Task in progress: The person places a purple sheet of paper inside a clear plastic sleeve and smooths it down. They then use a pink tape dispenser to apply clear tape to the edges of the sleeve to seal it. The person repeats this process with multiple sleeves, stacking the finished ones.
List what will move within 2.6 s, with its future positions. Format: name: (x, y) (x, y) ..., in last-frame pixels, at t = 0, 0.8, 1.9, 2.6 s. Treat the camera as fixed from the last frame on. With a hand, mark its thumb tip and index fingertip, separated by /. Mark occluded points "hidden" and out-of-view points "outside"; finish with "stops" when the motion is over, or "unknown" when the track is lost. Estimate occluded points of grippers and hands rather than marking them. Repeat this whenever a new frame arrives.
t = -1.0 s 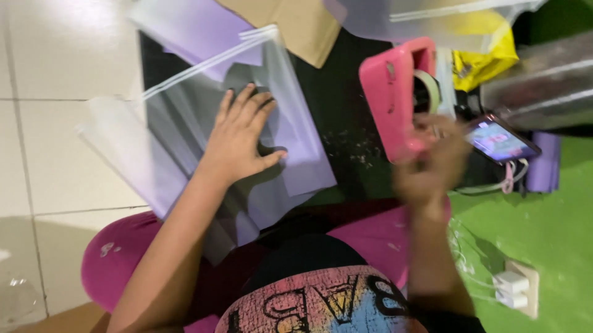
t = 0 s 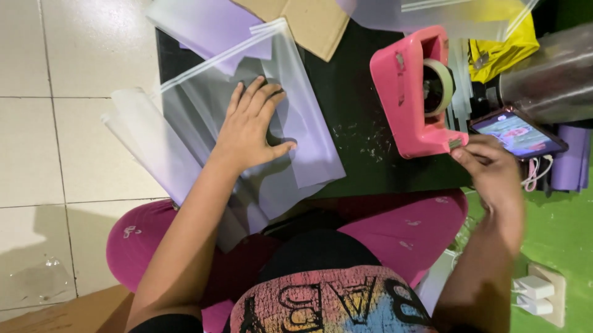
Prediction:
piece of clear tape: (462, 143) (296, 121) (289, 119) hidden
clear plastic sleeve with folded purple edge: (264, 130) (264, 130) (264, 130) (260, 141)
left hand: (297, 145)/(283, 96) (296, 144)/(286, 93) (299, 154)/(286, 94) (302, 159)/(291, 99)
right hand: (456, 156)/(458, 151) (303, 124)/(302, 103) (285, 124)/(294, 118) (310, 110)/(330, 85)

